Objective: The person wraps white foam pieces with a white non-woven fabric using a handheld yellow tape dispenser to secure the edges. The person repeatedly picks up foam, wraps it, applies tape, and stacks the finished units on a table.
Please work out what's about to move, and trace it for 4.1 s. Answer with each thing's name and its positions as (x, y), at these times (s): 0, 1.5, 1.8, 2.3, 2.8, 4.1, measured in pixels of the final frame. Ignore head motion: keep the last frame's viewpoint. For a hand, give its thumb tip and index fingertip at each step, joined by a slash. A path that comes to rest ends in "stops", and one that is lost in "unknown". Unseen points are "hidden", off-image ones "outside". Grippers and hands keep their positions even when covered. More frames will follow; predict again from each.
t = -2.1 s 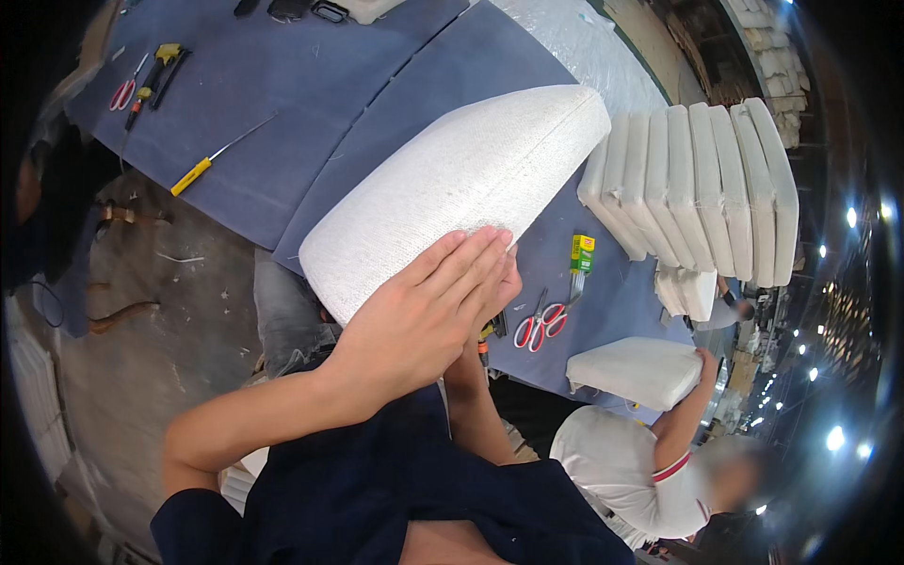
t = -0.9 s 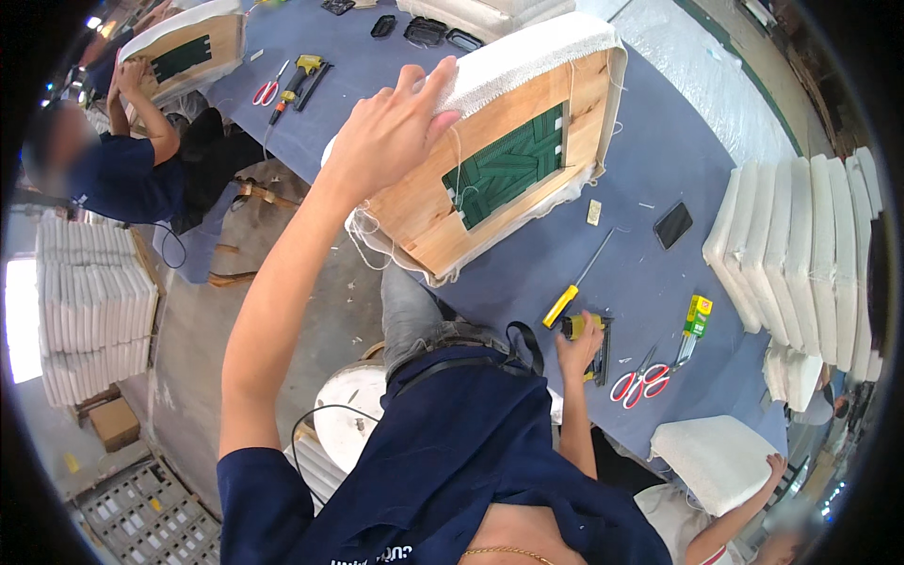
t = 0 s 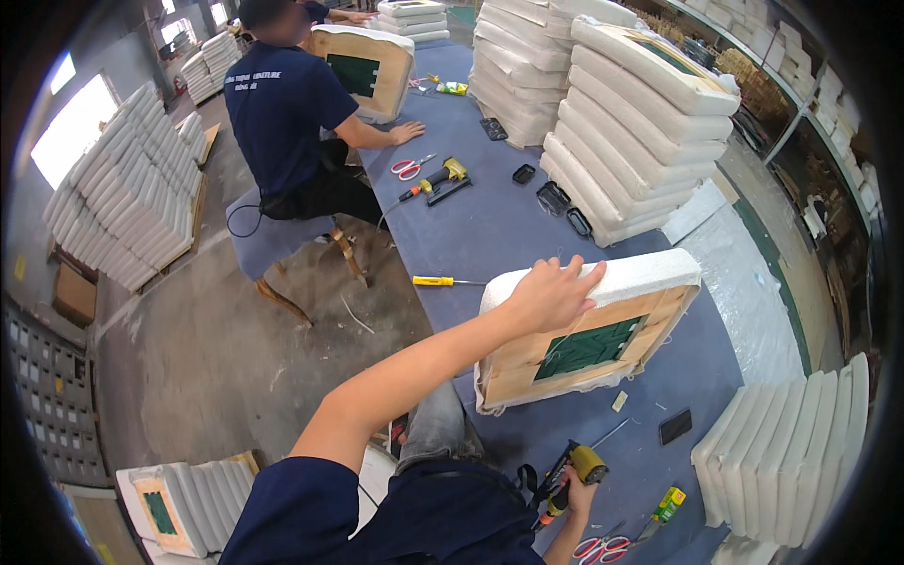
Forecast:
white fabric-covered seat cushion with wooden base: (586, 332) (601, 329) (597, 343) (596, 342) (599, 346) (598, 351)
yellow and black pneumatic staple gun: (573, 473) (598, 376) (584, 414) (591, 397) (586, 398) (568, 426)
left hand: (590, 304)/(598, 266) (560, 320)/(606, 275) (585, 303)/(580, 294) (554, 320)/(575, 281) (531, 328)/(582, 293) (516, 363)/(566, 322)
right hand: (567, 467)/(572, 462) (566, 371)/(574, 364) (551, 408)/(558, 400) (556, 384)/(565, 373) (542, 386)/(554, 375) (520, 423)/(532, 412)

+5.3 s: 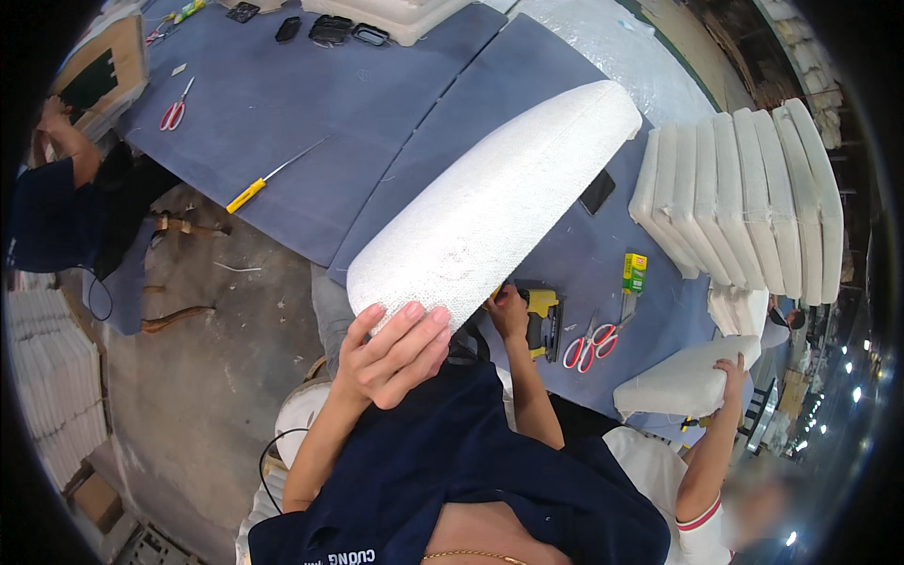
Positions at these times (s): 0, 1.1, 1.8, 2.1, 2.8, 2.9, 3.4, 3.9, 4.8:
white fabric-covered seat cushion with wooden base: (494, 209) (445, 149) (420, 142) (427, 133) (433, 135) (430, 135) (492, 202) (500, 223) (515, 221)
yellow and black pneumatic staple gun: (540, 318) (538, 315) (505, 259) (462, 221) (436, 218) (437, 219) (547, 310) (547, 326) (547, 326)
left hand: (433, 342)/(439, 333) (400, 234)/(389, 140) (343, 179)/(345, 87) (338, 179)/(349, 89) (340, 183)/(351, 93) (345, 190)/(354, 98) (436, 330)/(443, 300) (462, 376)/(426, 286) (468, 359)/(478, 348)
right hand: (487, 296)/(502, 290) (527, 319)/(553, 301) (460, 255)/(469, 240) (390, 231)/(404, 217) (389, 225)/(400, 211) (399, 230)/(410, 214) (534, 314)/(548, 302) (487, 298)/(502, 286) (536, 274)/(558, 259)

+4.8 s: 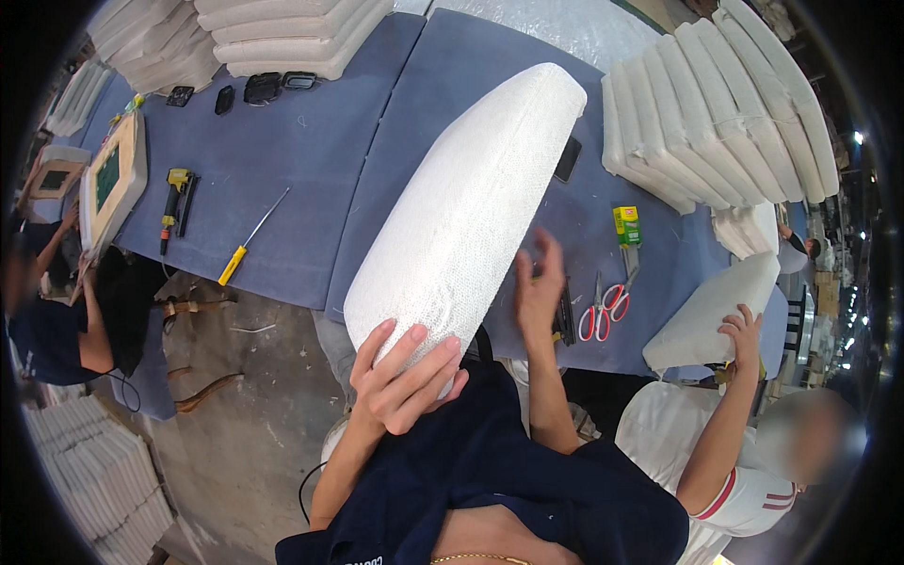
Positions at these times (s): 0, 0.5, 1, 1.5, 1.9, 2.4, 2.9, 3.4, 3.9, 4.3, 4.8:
white fabric-covered seat cushion with wooden base: (466, 219) (469, 219) (436, 215) (426, 229) (383, 256) (375, 250) (389, 246) stops
left hand: (452, 367)/(455, 355) (480, 385)/(480, 371) (335, 304)/(282, 282) (305, 333)/(258, 302) (256, 338)/(277, 306) (329, 265)/(320, 240) (356, 286)/(359, 246) (349, 280)/(356, 243) (343, 275)/(342, 243) (373, 435)/(380, 427) (402, 438)/(413, 432)
right hand: (515, 262)/(535, 240) (499, 207)/(505, 174) (583, 162)/(569, 159) (523, 248)/(528, 227) (479, 207)/(479, 184) (413, 290)/(391, 249) (418, 296)/(395, 263) (420, 296)/(393, 260) (403, 282)/(402, 246) (372, 359)/(372, 332) (428, 445)/(438, 436)

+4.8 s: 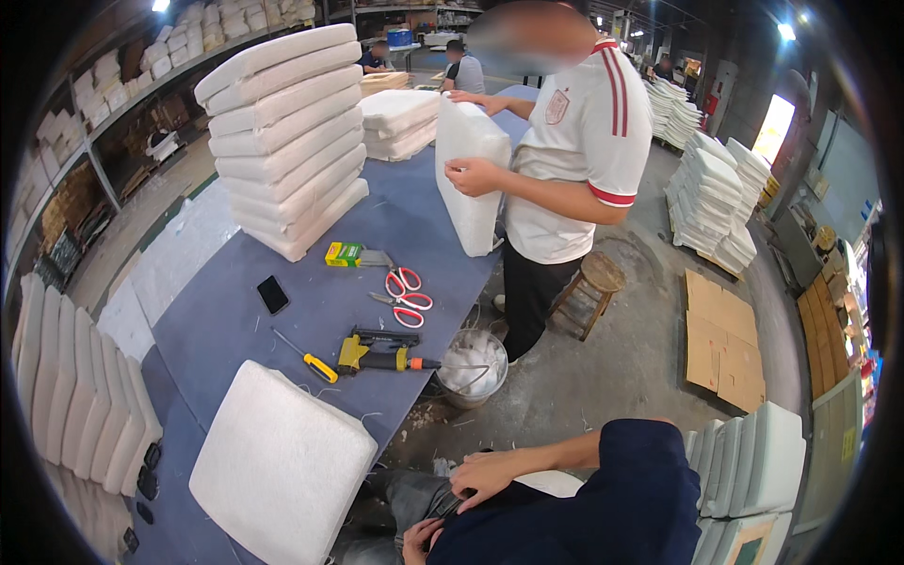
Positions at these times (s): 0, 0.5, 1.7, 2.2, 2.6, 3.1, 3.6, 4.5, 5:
left hand: (448, 532)/(446, 520) (450, 546)/(451, 528) (465, 546)/(458, 534) (451, 548)/(448, 528) (442, 538)/(430, 522) (390, 549)/(377, 542) (408, 556)/(378, 562) (378, 559)/(361, 557) (369, 549)/(354, 533)
right hand: (464, 511)/(467, 497) (463, 519)/(468, 501) (451, 508)/(472, 497) (397, 521)/(416, 510) (369, 550)/(392, 536) (378, 531)/(391, 521) (301, 476)/(280, 459) (312, 465)/(293, 455) (311, 458)/(295, 451)

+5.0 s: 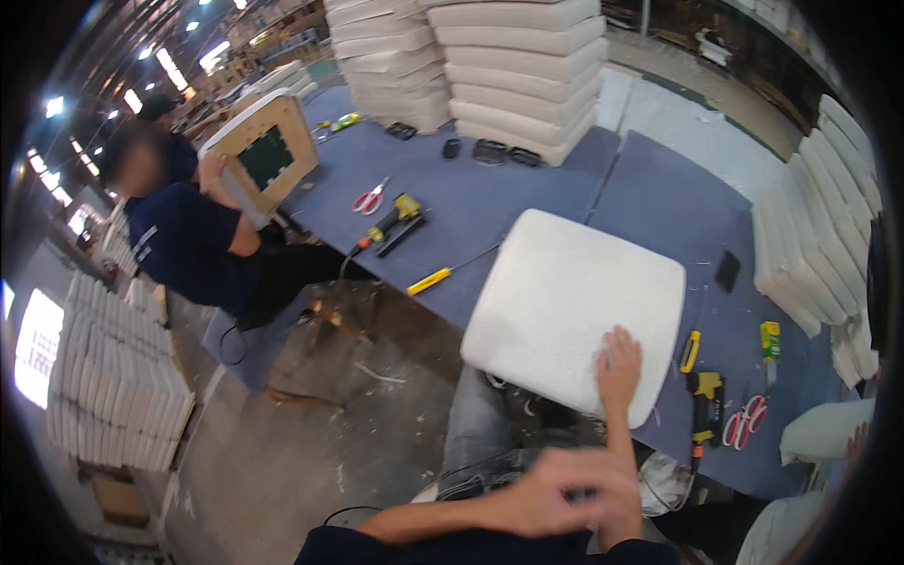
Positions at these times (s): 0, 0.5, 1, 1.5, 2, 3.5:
left hand: (599, 489)/(614, 470) outside outside outside outside unknown

